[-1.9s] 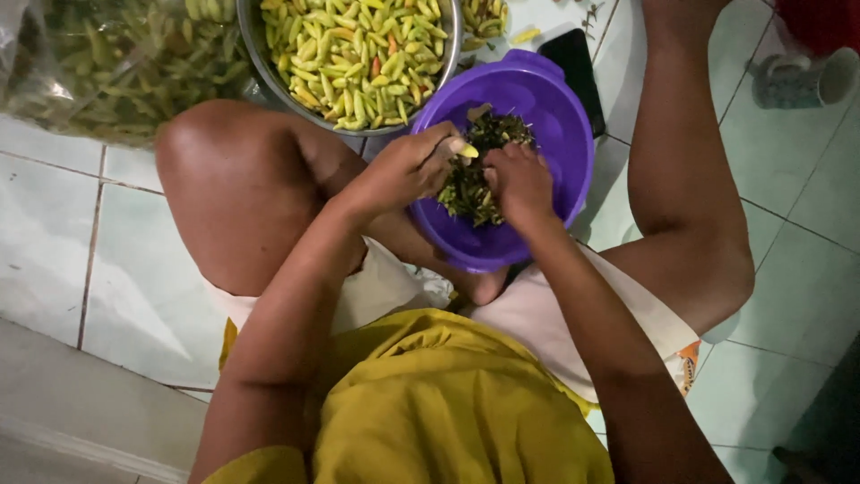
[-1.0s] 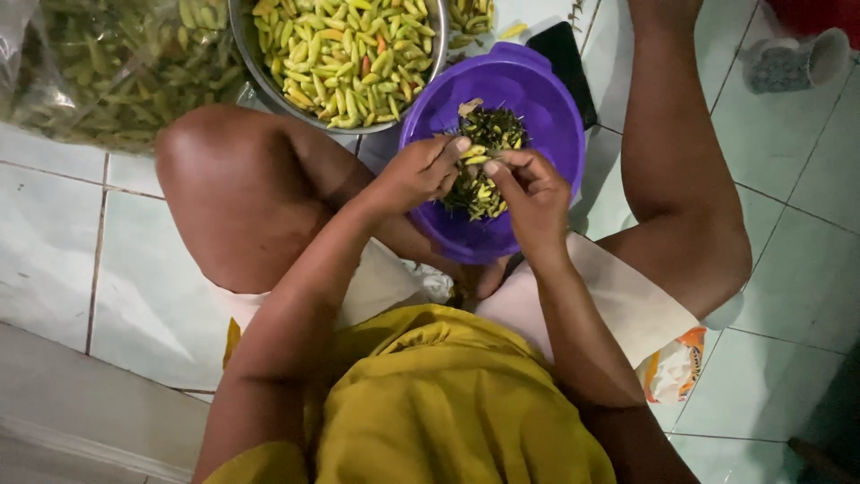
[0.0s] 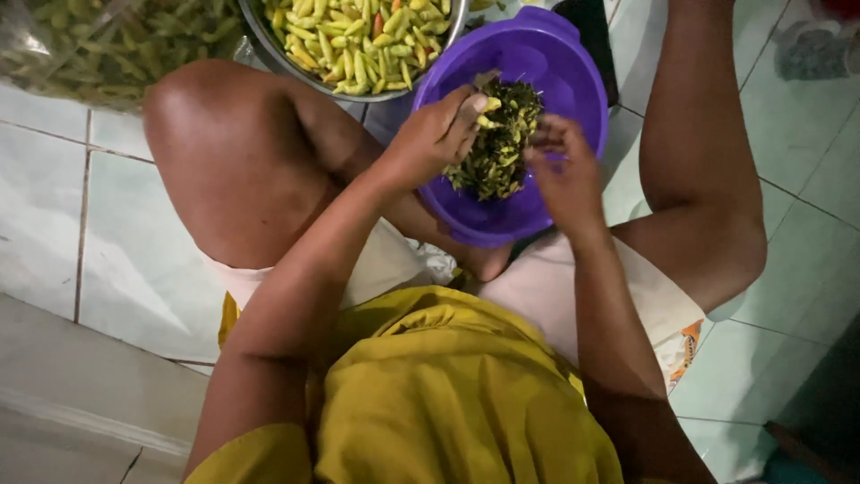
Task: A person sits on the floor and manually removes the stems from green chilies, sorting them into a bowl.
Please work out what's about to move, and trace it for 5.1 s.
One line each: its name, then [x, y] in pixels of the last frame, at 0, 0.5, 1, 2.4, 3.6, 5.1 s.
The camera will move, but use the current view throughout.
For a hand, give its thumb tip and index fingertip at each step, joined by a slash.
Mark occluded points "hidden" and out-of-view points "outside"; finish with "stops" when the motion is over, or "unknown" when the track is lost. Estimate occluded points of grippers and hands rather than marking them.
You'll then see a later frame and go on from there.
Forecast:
yellow-green chili: [490, 104] [485, 108] [484, 106] [512, 120] [505, 106] hidden
left hand: [481, 107]/[483, 111] [471, 106]/[480, 109] [468, 105]/[472, 92] [493, 122]/[502, 129] [489, 110]/[504, 115] [460, 96]/[484, 80]
right hand: [528, 159]/[541, 119] [505, 184]/[506, 171] [496, 134]/[494, 124] [494, 161]/[504, 154] [507, 146]/[502, 146] [501, 89]/[511, 61]

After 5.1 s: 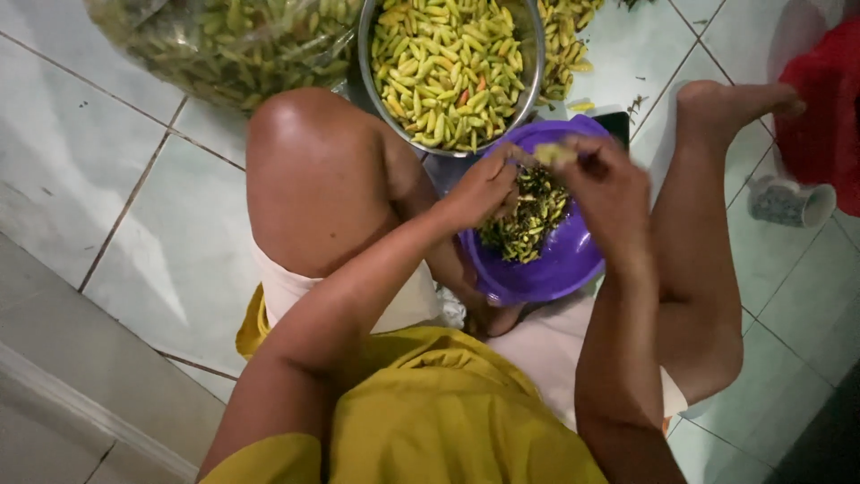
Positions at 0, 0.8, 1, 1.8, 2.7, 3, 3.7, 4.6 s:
yellow-green chili: hidden hidden hidden [546, 219] [524, 191] [520, 193] [517, 197] hidden
left hand: [507, 163]/[526, 155] [496, 168]/[518, 147] [496, 167]/[517, 151] [505, 182]/[523, 180] [502, 205]/[509, 193] [509, 200]/[517, 175] [509, 192]/[517, 184] [501, 220]/[518, 208]
right hand: [554, 165]/[565, 145] [528, 244]/[528, 233] [530, 246]/[531, 229] [563, 220]/[568, 211] [545, 193]/[543, 188] [497, 234]/[514, 227] [547, 223]/[551, 222] [539, 211]/[544, 208]

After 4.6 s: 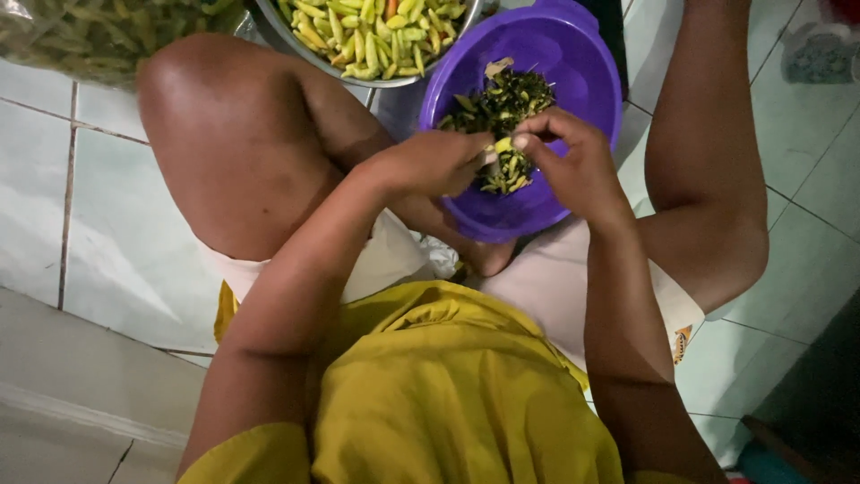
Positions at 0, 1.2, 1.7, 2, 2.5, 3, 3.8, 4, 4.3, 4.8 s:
yellow-green chili: [503, 145] [492, 140] [488, 132] [498, 145] [483, 141] [482, 126] hidden hidden hidden hidden
yellow-green chili: hidden hidden hidden hidden hidden hidden hidden [521, 140] [506, 111] [505, 131]
left hand: [473, 157]/[494, 139] [472, 148]/[483, 134] [462, 145]/[478, 121] [469, 154]/[489, 125] [459, 153]/[483, 126] [464, 137]/[472, 118] [392, 9]/outside [408, 23]/outside [479, 136]/[499, 95] [491, 132]/[506, 126]
right hand: [512, 141]/[517, 136] [521, 171]/[519, 158] [497, 154]/[507, 150] [509, 164]/[513, 159] [550, 150]/[539, 150] [493, 194]/[497, 177] [529, 165]/[528, 150] [540, 151]/[542, 134] [528, 113]/[532, 107] [519, 135]/[521, 129]

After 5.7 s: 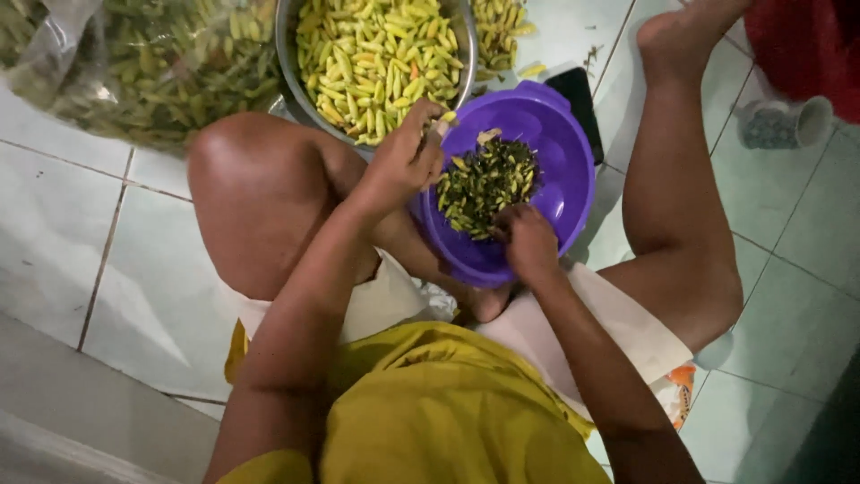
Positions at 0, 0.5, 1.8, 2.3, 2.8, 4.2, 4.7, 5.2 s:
yellow-green chili: hidden hidden [485, 186] [464, 161] hidden hidden hidden hidden
left hand: [431, 132]/[446, 106] [423, 125]/[413, 59] [474, 186]/[496, 166] [453, 163]/[468, 139] [418, 130]/[431, 99] [478, 149]/[484, 164] [467, 147]/[481, 160] [470, 154]/[485, 154]
right hand: [502, 234]/[499, 221] [530, 208]/[521, 185] [531, 199]/[527, 190] [509, 186]/[526, 182] [530, 210]/[529, 191] [503, 212]/[497, 184] [479, 200]/[487, 186] [535, 209]/[538, 196]

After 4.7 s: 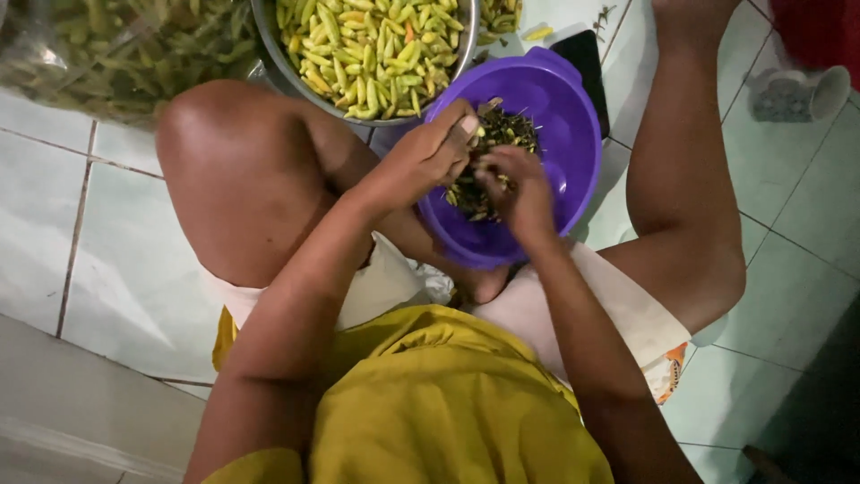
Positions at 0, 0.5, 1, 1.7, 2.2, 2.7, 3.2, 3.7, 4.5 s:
yellow-green chili: hidden hidden hidden hidden hidden [503, 152] [479, 149] [477, 137] [466, 138]
left hand: [467, 121]/[483, 136] [471, 128]/[486, 127] [483, 156]/[488, 135] [486, 141]/[502, 110] [476, 123]/[490, 96] [483, 134]/[490, 103] [471, 114]/[473, 95] [477, 113]/[485, 100] [467, 106]/[477, 108]
right hand: [476, 177]/[485, 161] [538, 187]/[541, 173] [500, 176]/[508, 166] [507, 157]/[512, 156] [481, 177]/[496, 159] [523, 163]/[533, 152] [489, 156]/[498, 153] [485, 146]/[490, 146] [524, 169]/[527, 153]

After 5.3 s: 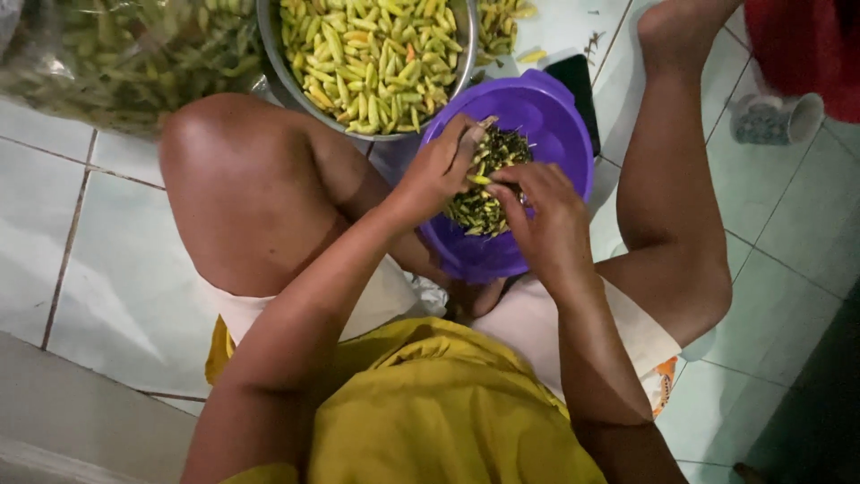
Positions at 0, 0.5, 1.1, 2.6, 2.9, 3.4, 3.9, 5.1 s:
yellow-green chili: [480, 179] [476, 182] [492, 154] hidden hidden hidden hidden hidden
left hand: [473, 131]/[484, 135] [478, 140]/[486, 139] [485, 154]/[490, 140] [471, 134]/[467, 121] [475, 137]/[475, 121] [460, 122]/[455, 105] [445, 113]/[442, 94] [380, 82]/[342, 27]
right hand: [492, 184]/[493, 176] [474, 188]/[485, 182] [489, 197]/[488, 193] [466, 178]/[472, 167] [479, 181]/[477, 171] [502, 180]/[503, 163] [508, 178]/[510, 159] [514, 164]/[519, 148]

